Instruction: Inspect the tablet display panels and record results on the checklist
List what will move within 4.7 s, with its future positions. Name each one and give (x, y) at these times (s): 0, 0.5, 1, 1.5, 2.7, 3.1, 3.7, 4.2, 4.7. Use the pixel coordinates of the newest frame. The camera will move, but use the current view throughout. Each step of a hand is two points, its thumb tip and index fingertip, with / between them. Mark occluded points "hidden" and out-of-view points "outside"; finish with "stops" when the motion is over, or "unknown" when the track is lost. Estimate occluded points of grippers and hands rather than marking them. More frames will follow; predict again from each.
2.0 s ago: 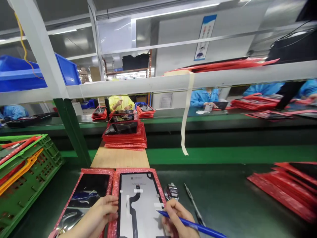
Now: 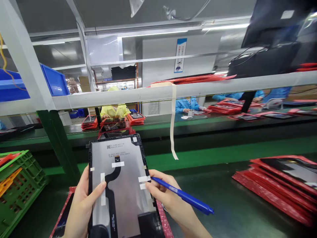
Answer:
blue marker pen: (182, 195) (181, 190) (184, 188) (186, 190) (200, 211) (159, 202) (172, 208) (196, 213) (192, 207)
tablet display panel: (122, 190) (125, 173) (122, 183) (108, 167) (138, 183) (101, 166) (110, 169) (117, 184) (113, 186)
left hand: (108, 176)/(97, 159) (114, 175)/(103, 158) (115, 177)/(107, 157) (111, 179)/(111, 164) (97, 172)/(97, 179) (75, 188)/(78, 193) (72, 172)/(74, 177) (69, 172)/(71, 171) (78, 173)/(78, 180)
right hand: (142, 182)/(147, 189) (147, 177)/(147, 180) (146, 180)/(150, 179) (159, 172)/(152, 157) (174, 202)/(159, 192) (136, 200)/(152, 159) (146, 215)/(145, 164) (154, 197)/(149, 204) (151, 195)/(145, 199)

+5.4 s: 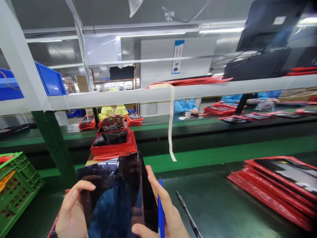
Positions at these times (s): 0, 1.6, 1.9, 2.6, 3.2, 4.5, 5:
blue marker pen: (161, 212) (185, 188) (181, 190) (198, 195) (184, 189) (196, 189) (189, 189)
tablet display panel: (118, 198) (144, 205) (141, 203) (140, 212) (145, 221) (144, 222) (142, 218)
right hand: (135, 232)/(150, 176) (166, 187)/(177, 184) (156, 177)/(167, 176) (166, 175)/(175, 173) (154, 177)/(163, 167) (162, 174)/(170, 168) (158, 174)/(164, 168)

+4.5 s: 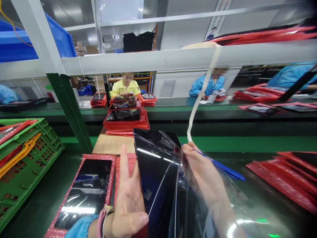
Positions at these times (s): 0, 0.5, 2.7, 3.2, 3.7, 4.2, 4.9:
blue marker pen: (221, 166) (210, 165) (197, 159) (198, 159) (222, 163) (230, 167) (190, 168)
tablet display panel: (161, 185) (154, 181) (147, 182) (148, 183) (156, 184) (156, 184) (153, 196)
left hand: (152, 214)/(126, 143) (143, 185)/(120, 144) (140, 178)/(114, 147) (138, 170)/(118, 145) (127, 162)/(125, 146) (127, 162)/(128, 144) (128, 173)/(126, 158)
right hand: (181, 149)/(190, 144) (175, 149)/(181, 144) (167, 154)/(172, 149) (168, 155)/(174, 149) (184, 154)/(193, 148) (189, 153)/(199, 147) (165, 157)/(172, 153)

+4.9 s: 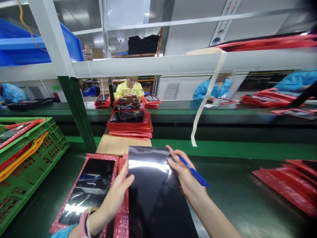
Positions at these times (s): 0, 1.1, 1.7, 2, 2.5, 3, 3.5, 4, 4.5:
blue marker pen: (193, 171) (196, 200) (235, 209) (204, 204) (189, 211) (208, 204) (218, 197) (270, 196) (229, 182)
tablet display panel: (156, 195) hidden (99, 183) (93, 187) (103, 187) (101, 177) stops
red bubble-wrap sleeve: (123, 215) hidden (122, 187) (113, 189) (119, 190) (103, 154) stops
tablet display panel: hidden hidden (152, 197) (152, 197) (152, 197) (152, 197) (153, 189) (163, 177) (152, 167)
right hand: (168, 159)/(175, 155) (186, 185)/(180, 178) (196, 178)/(194, 189) (176, 190)/(178, 202) (164, 200)/(176, 215) (182, 183)/(180, 192) (191, 170)/(177, 168) (197, 163)/(195, 173) (175, 155)/(188, 169)

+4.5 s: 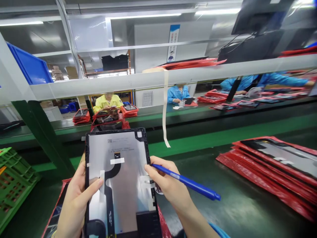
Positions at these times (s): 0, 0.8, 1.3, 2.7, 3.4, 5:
blue marker pen: (186, 181) (185, 183) (179, 181) (172, 199) (173, 202) (185, 197)
tablet display panel: (121, 185) (110, 170) (132, 175) (112, 159) (114, 162) (109, 186)
left hand: (107, 173)/(95, 152) (98, 168)/(98, 157) (132, 213)/(148, 203) (61, 172)/(65, 170) (64, 166)/(66, 164) (69, 166)/(69, 172)
right hand: (144, 165)/(157, 177) (155, 165)/(148, 150) (155, 172)/(148, 165) (146, 197)/(145, 150) (140, 189)/(136, 152) (141, 184)/(142, 196)

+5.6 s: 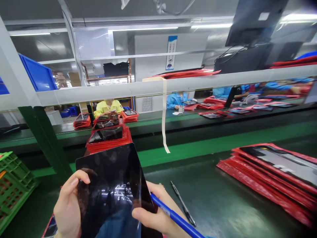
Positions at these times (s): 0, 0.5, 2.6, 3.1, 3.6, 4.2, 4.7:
blue marker pen: (174, 217) (159, 201) (200, 196) (181, 180) (179, 180) (181, 174) (188, 178)
tablet display panel: (113, 195) (112, 190) (134, 202) (140, 197) (138, 198) (138, 201) (141, 205)
right hand: (128, 220)/(131, 203) (133, 231)/(145, 166) (167, 192)/(177, 201) (159, 169)/(164, 164) (152, 168)/(157, 161) (155, 168)/(161, 158) (163, 166)/(169, 158)

